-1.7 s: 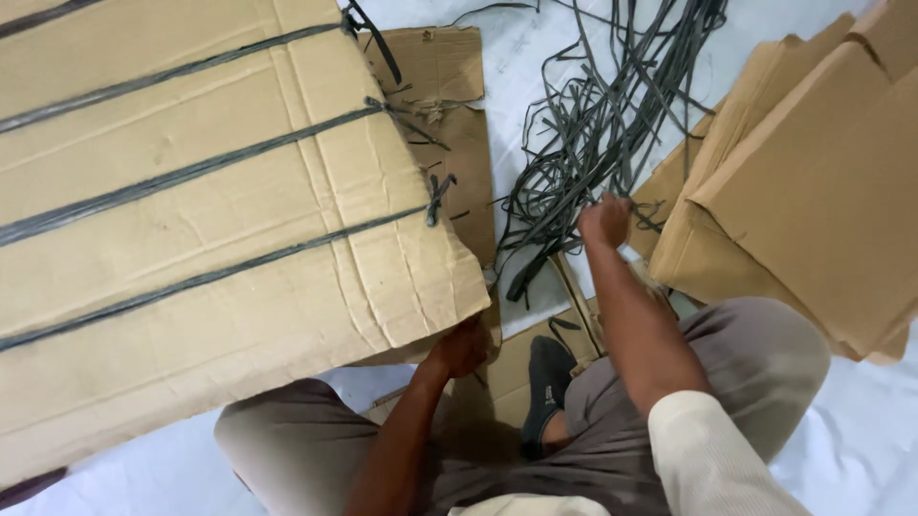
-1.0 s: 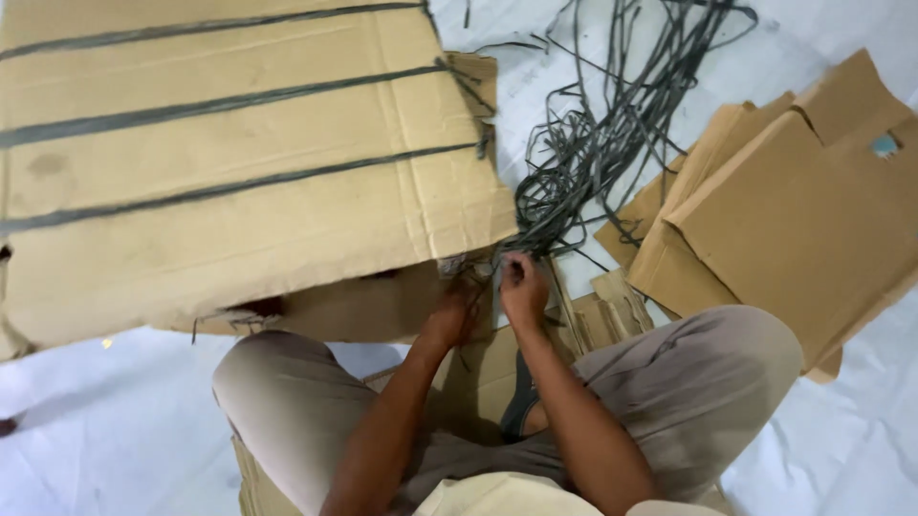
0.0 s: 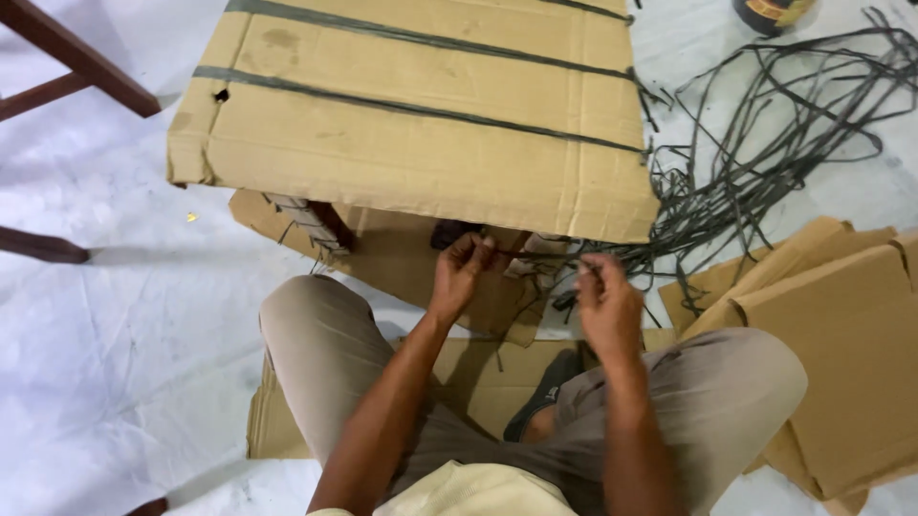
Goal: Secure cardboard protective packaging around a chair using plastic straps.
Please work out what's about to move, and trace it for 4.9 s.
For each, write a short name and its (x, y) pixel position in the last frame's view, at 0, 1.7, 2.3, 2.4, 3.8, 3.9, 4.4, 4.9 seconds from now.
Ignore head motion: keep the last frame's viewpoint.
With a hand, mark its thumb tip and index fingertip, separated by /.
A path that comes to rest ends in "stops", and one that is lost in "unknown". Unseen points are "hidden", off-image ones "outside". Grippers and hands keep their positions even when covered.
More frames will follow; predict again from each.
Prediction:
dark plastic strap: (534, 255) (671, 210) (301, 132) (301, 134) (330, 139) (331, 134) (359, 161) (359, 161)
right hand: (586, 269)/(587, 259) (692, 212)/(679, 210) (666, 202)/(655, 199) (666, 200)/(656, 197) (621, 204)/(617, 197) (621, 207)/(616, 198) (662, 222)/(655, 216) (616, 270)/(618, 262)

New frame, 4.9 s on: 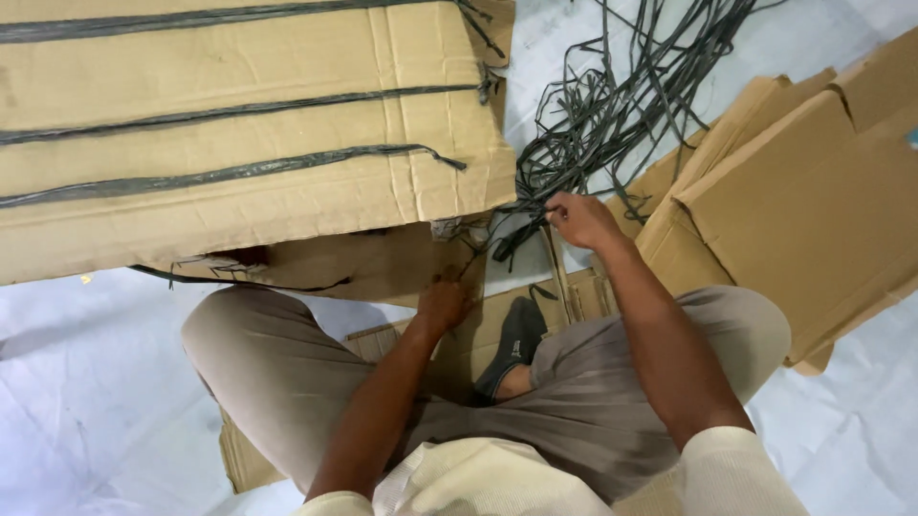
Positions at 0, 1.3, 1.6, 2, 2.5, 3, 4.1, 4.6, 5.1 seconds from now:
dark plastic strap: hidden hidden hidden hidden (652, 151) (601, 141) (337, 269) (546, 206) (530, 171)
left hand: (475, 300)/(468, 296) (486, 326)/(488, 315) (484, 327)/(486, 302) (489, 324)/(491, 299) (493, 316)/(492, 295) (494, 308)/(489, 293) (224, 269)/(268, 265) outside outside
right hand: (549, 215)/(552, 205) (529, 244)/(528, 233) (541, 233)/(541, 223) (591, 178)/(598, 171) (636, 161)/(642, 156) (599, 136)/(603, 148) (425, 280)/(427, 267) (543, 207)/(551, 189) (558, 170)/(555, 159)

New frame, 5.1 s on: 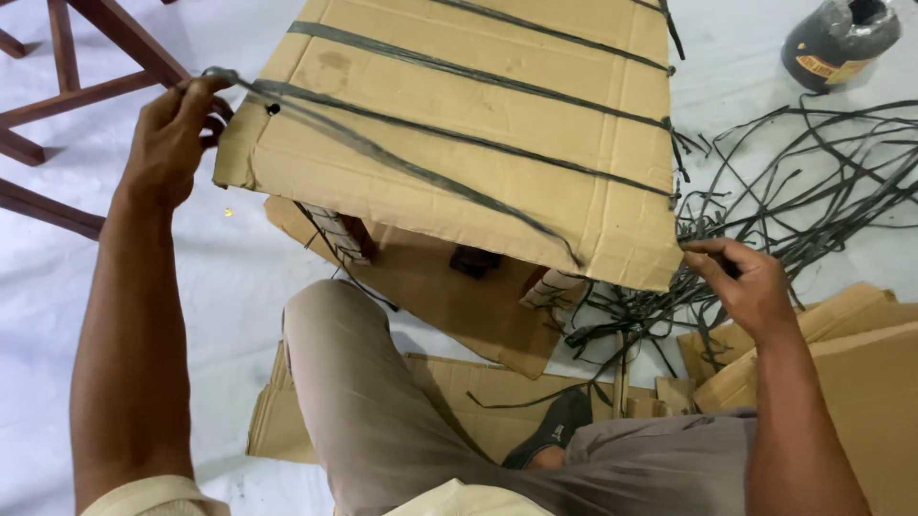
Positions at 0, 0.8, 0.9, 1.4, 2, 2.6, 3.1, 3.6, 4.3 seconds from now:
dark plastic strap: (688, 248) (313, 136) (322, 139) (438, 167) (442, 158) (441, 155) (440, 154) (438, 155) (433, 157)
left hand: (200, 86)/(227, 81) (568, 156)/(589, 140) (620, 176)/(640, 162) (722, 201)/(722, 204) (740, 224)/(765, 189) (655, 201)/(648, 192) (653, 210)/(653, 197) (650, 203)/(662, 186) (662, 221)/(691, 195)
right hand: (690, 258)/(688, 249) (722, 239)/(704, 239) (738, 229)/(720, 232) (750, 229)/(703, 212) (683, 227)/(679, 240) (680, 228)/(668, 210) (671, 203)/(672, 178) (670, 201)/(665, 203) (678, 199)/(662, 204)

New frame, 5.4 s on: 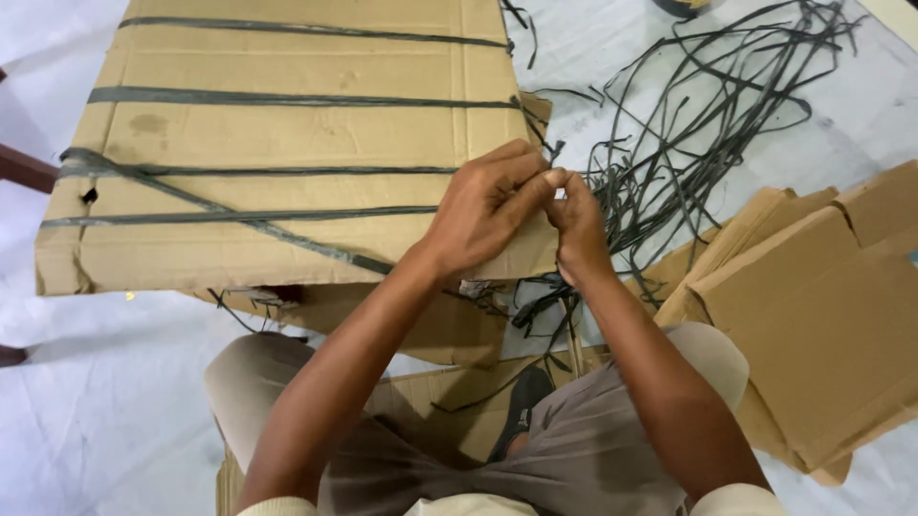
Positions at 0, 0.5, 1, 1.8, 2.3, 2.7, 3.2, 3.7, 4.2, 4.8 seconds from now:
left hand: (556, 183)/(539, 191) (556, 179)/(552, 192) (554, 186)/(555, 187) (546, 207)/(545, 192) (545, 197)/(546, 186) (545, 197)/(549, 186) (545, 197)/(550, 184) (546, 205)/(548, 192) (544, 203)/(545, 187) (546, 197)/(551, 181)
right hand: (560, 191)/(545, 188) (590, 193)/(585, 214) (557, 212)/(548, 200) (575, 194)/(570, 202) (562, 207)/(557, 198) (557, 207)/(557, 199) (569, 207)/(560, 205) (571, 209)/(565, 208) (573, 245)/(577, 254) (561, 265)/(563, 264)

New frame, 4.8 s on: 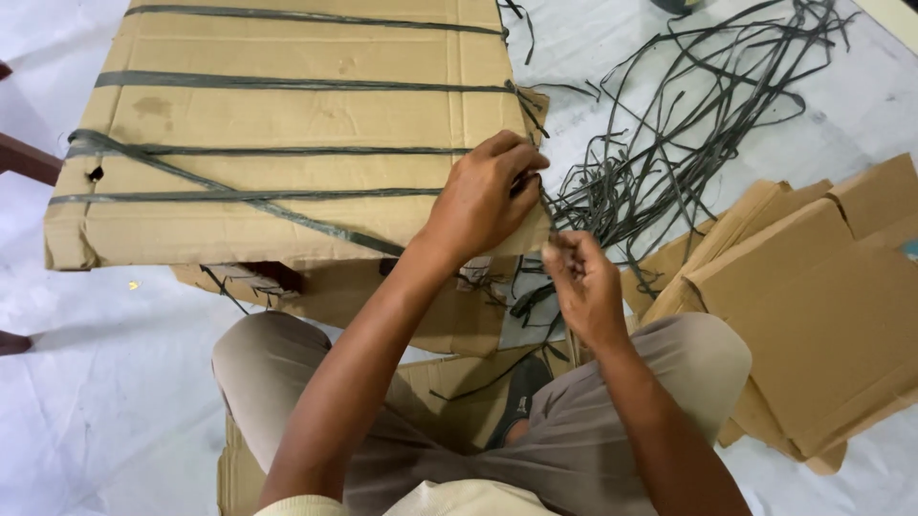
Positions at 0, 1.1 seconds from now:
dark plastic strap: (227, 189) (274, 233)
left hand: (535, 180)/(539, 164) (444, 310)/(430, 293)
right hand: (551, 249)/(553, 249) (573, 341)/(566, 339)

